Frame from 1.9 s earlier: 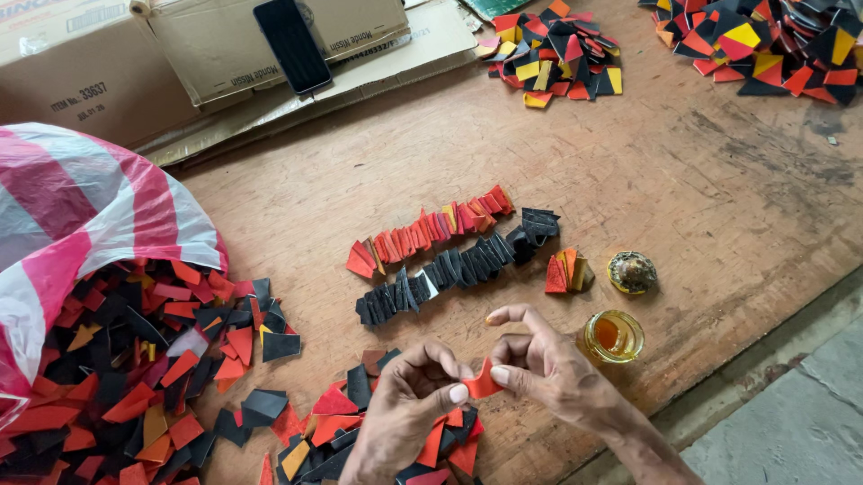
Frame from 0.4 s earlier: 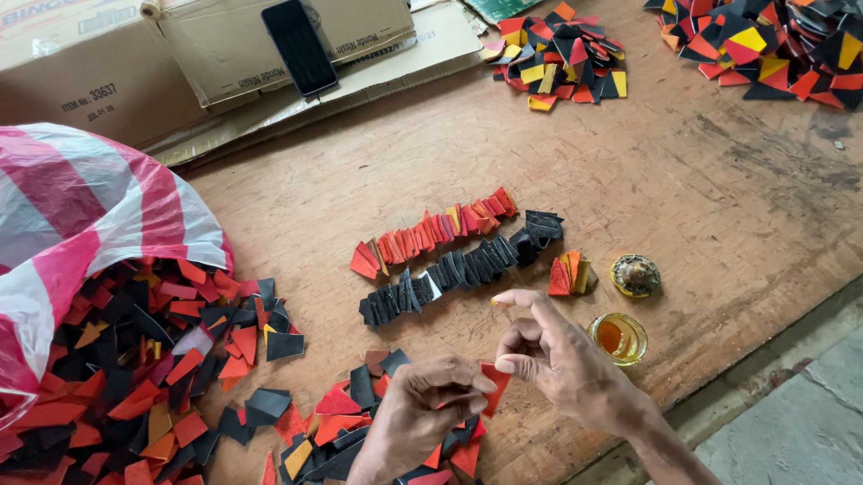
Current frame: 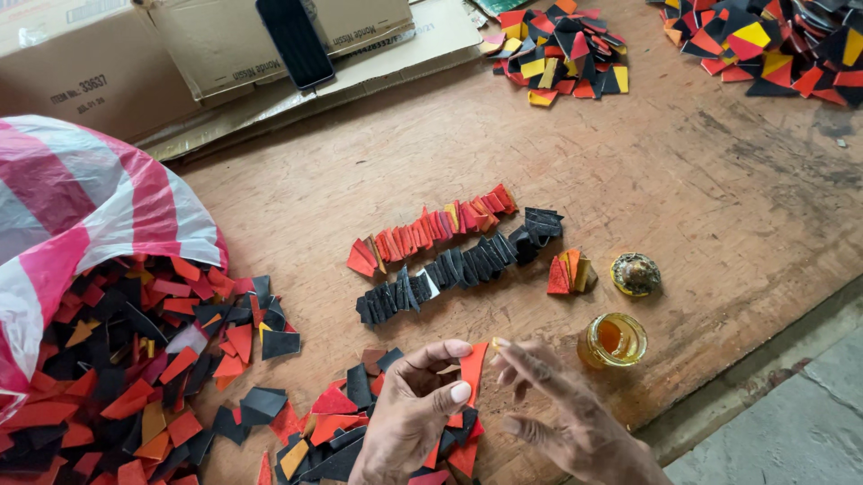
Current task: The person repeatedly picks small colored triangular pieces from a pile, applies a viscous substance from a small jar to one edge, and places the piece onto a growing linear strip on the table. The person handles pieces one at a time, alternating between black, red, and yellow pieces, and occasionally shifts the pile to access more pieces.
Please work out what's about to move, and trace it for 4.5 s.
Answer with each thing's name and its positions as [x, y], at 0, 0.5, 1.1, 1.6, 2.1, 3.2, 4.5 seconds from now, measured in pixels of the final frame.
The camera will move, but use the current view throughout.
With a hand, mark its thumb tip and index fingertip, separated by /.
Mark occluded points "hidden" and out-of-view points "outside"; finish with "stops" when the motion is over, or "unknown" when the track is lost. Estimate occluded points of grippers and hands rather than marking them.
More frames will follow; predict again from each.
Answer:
red-orange tapered piece: [472, 369] [476, 369] [482, 366] [491, 349] [561, 312] [568, 281] [562, 285]
left hand: [464, 388]/[465, 352] [467, 385]/[468, 349] [471, 389]/[471, 353] [491, 379]/[486, 357] [546, 300]/[548, 291] [546, 285]/[546, 291] [477, 408]/[480, 367]
right hand: [505, 429]/[506, 346] [499, 426]/[500, 353] [501, 411]/[493, 367] [584, 396]/[621, 336] [671, 378]/[711, 316] [675, 384]/[702, 326] [629, 390]/[617, 334]

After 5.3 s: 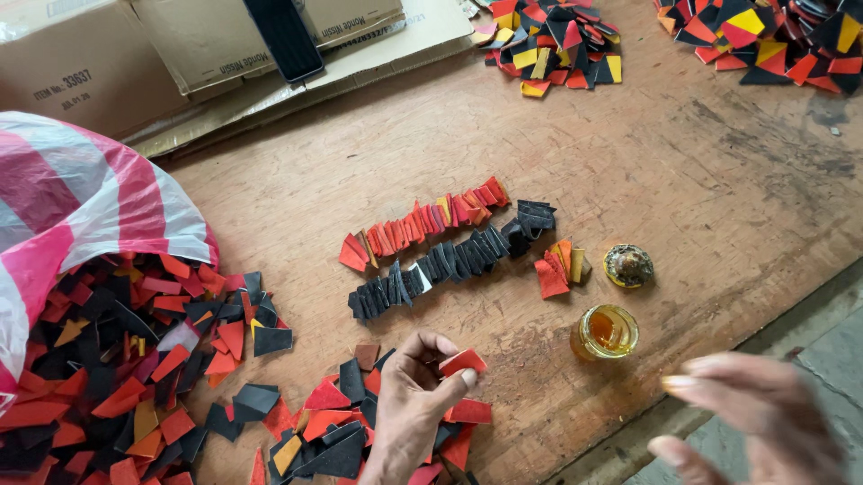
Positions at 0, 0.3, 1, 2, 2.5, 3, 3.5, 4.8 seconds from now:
red-orange four-sided piece: [462, 364] [474, 365] [487, 377] [545, 281] stops
long red-orange piece: [469, 411] [469, 411] [469, 411] [469, 411] [469, 411] [477, 405] [461, 361] [477, 382]
left hand: [469, 373]/[460, 351] [472, 376]/[476, 344] [478, 375]/[485, 353] [529, 301]/[546, 294] [473, 326]/[495, 316] [482, 421]/[476, 385] [450, 380]/[451, 369] [464, 387]/[466, 364]
right hand: [667, 439]/[687, 391] [535, 472]/[536, 375] [510, 448]/[517, 386] [572, 463]/[559, 431] [603, 385]/[605, 340] [666, 384]/[678, 340] [610, 435]/[623, 383] [500, 443]/[498, 383]

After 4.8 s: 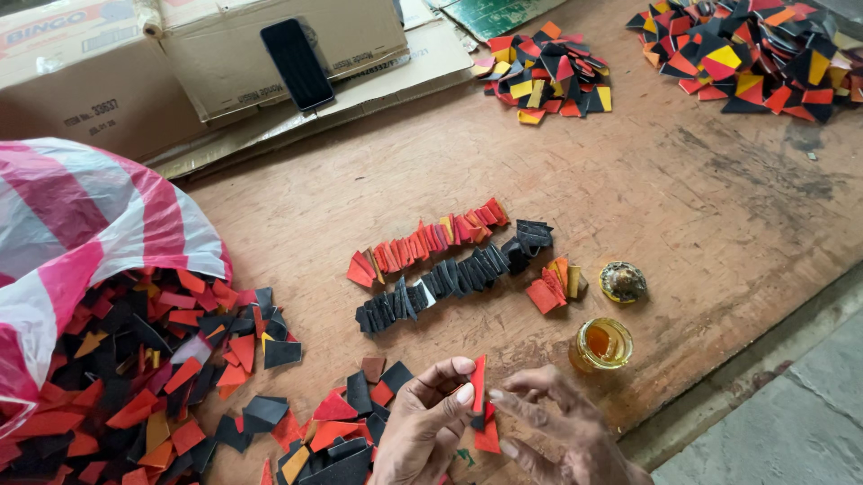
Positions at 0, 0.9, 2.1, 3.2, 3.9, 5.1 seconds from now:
long red-orange piece: [479, 384] [475, 379] [540, 290] [540, 290] [540, 290] hidden
red-orange four-sided piece: hidden hidden hidden [466, 386] [495, 395] [534, 291]
left hand: [466, 389]/[468, 368] [470, 382]/[468, 357] [509, 319]/[511, 305] [461, 396]/[477, 368] [489, 391]/[494, 377] [527, 312]/[532, 304]
right hand: [501, 442]/[498, 378] [507, 462]/[488, 417] [603, 384]/[603, 336] [669, 420]/[673, 378] [517, 471]/[519, 379] [571, 467]/[561, 426]

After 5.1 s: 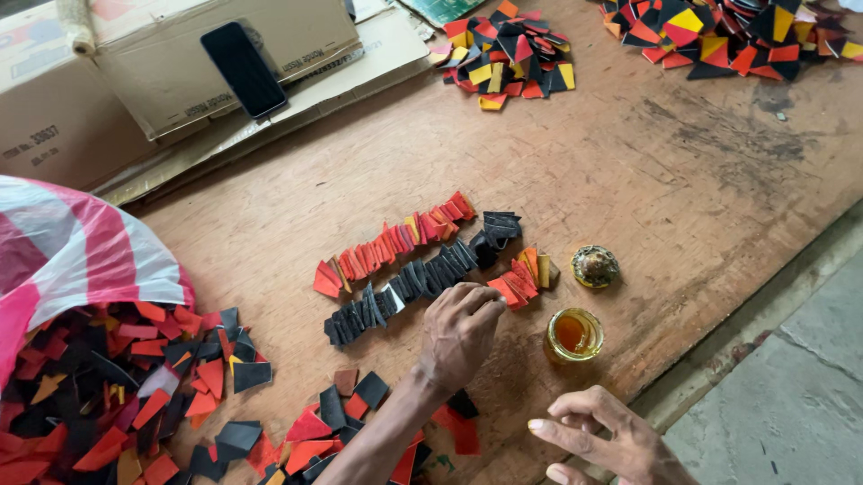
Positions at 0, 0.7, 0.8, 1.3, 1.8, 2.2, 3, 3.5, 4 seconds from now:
red-orange four-sided piece: [448, 416] [448, 416] [448, 416] [430, 394] [429, 387] [441, 369] [468, 397] [470, 399] [495, 301]
left hand: [498, 312]/[502, 304] [451, 365]/[465, 354] [441, 395]/[456, 376] [430, 414]/[420, 391] [422, 411]/[419, 375] [431, 373]/[429, 354] [459, 386]/[468, 372] [457, 386]/[465, 374] [486, 321]/[493, 315]
right hand: [551, 467]/[538, 427] [584, 385]/[584, 336] [599, 386]/[594, 337] [650, 395]/[649, 346] [656, 391]/[654, 349] [564, 448]/[565, 378] [496, 446]/[483, 390] [497, 450]/[482, 389] [549, 456]/[532, 420]

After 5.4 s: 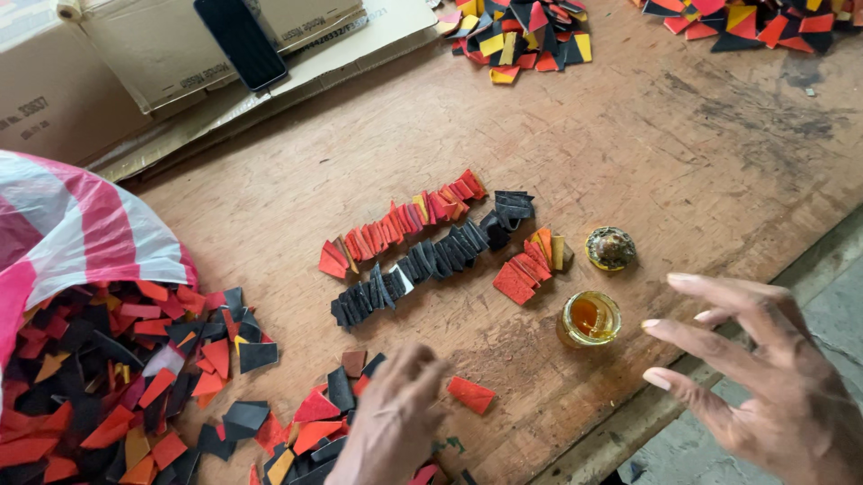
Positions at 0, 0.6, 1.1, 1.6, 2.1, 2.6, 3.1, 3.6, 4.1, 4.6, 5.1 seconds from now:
red-orange rectangular piece: [471, 393] [479, 376] [478, 383] [481, 334] [517, 289] stops
red-orange four-sided piece: hidden hidden hidden hidden hidden hidden hidden [394, 391] [446, 394] [456, 398] [453, 392]
left hand: [444, 408]/[450, 372] [472, 372]/[469, 359] [474, 381]/[476, 363] [475, 346]/[470, 334] [502, 323]/[513, 307] [388, 335]/[395, 323] [386, 400]/[380, 358] [393, 405]/[382, 381] [437, 389]/[444, 373] [445, 391]/[453, 373] [450, 392]/[455, 371]
right hand: [662, 389]/[660, 333] [524, 453]/[524, 366] [503, 446]/[498, 379] [522, 478]/[504, 439] [595, 416]/[592, 362] [614, 370]/[612, 324] [615, 394]/[621, 350] [510, 433]/[500, 386] [484, 472]/[471, 380] [483, 446]/[475, 384] [490, 448]/[468, 429]

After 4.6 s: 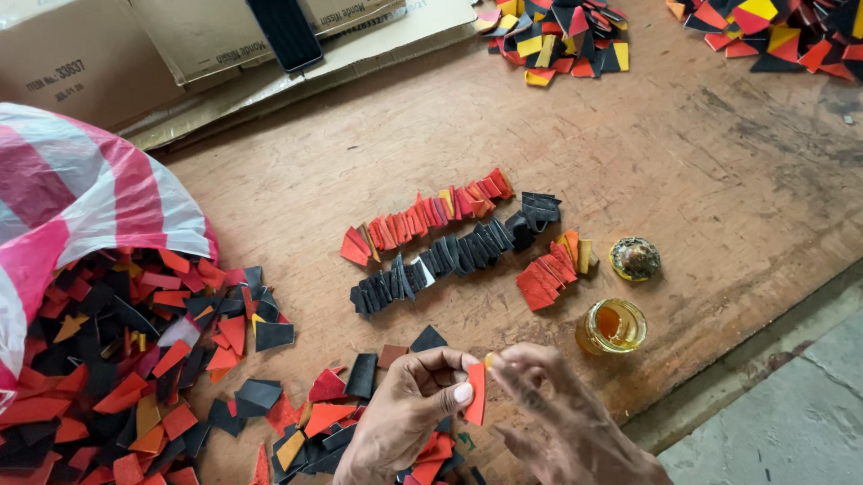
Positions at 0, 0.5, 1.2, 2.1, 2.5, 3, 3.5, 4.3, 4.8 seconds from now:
red-orange four-sided piece: [475, 393] [472, 386] [530, 295] [526, 288] stops
small bunch of black pieces: hidden hidden hidden [447, 355] [442, 361] [438, 364] [364, 354] [372, 380] [371, 388]
black flat piece: hidden hidden hidden hidden hidden hidden [443, 411] [441, 365] [442, 355]
left hand: [468, 384]/[475, 368] [473, 386]/[477, 366] [518, 317]/[529, 310] [456, 368]/[435, 351] [453, 367]/[431, 353] [442, 378]/[440, 353] [374, 353]/[373, 343] [365, 401]/[360, 382] [366, 412]/[366, 377]
right hand: [500, 443]/[500, 380] [506, 446]/[489, 424] [624, 380]/[667, 309] [570, 402]/[588, 326] [556, 405]/[571, 329] [470, 393]/[489, 325] [447, 416]/[449, 346] [424, 380]/[420, 305] [441, 362]/[445, 281]

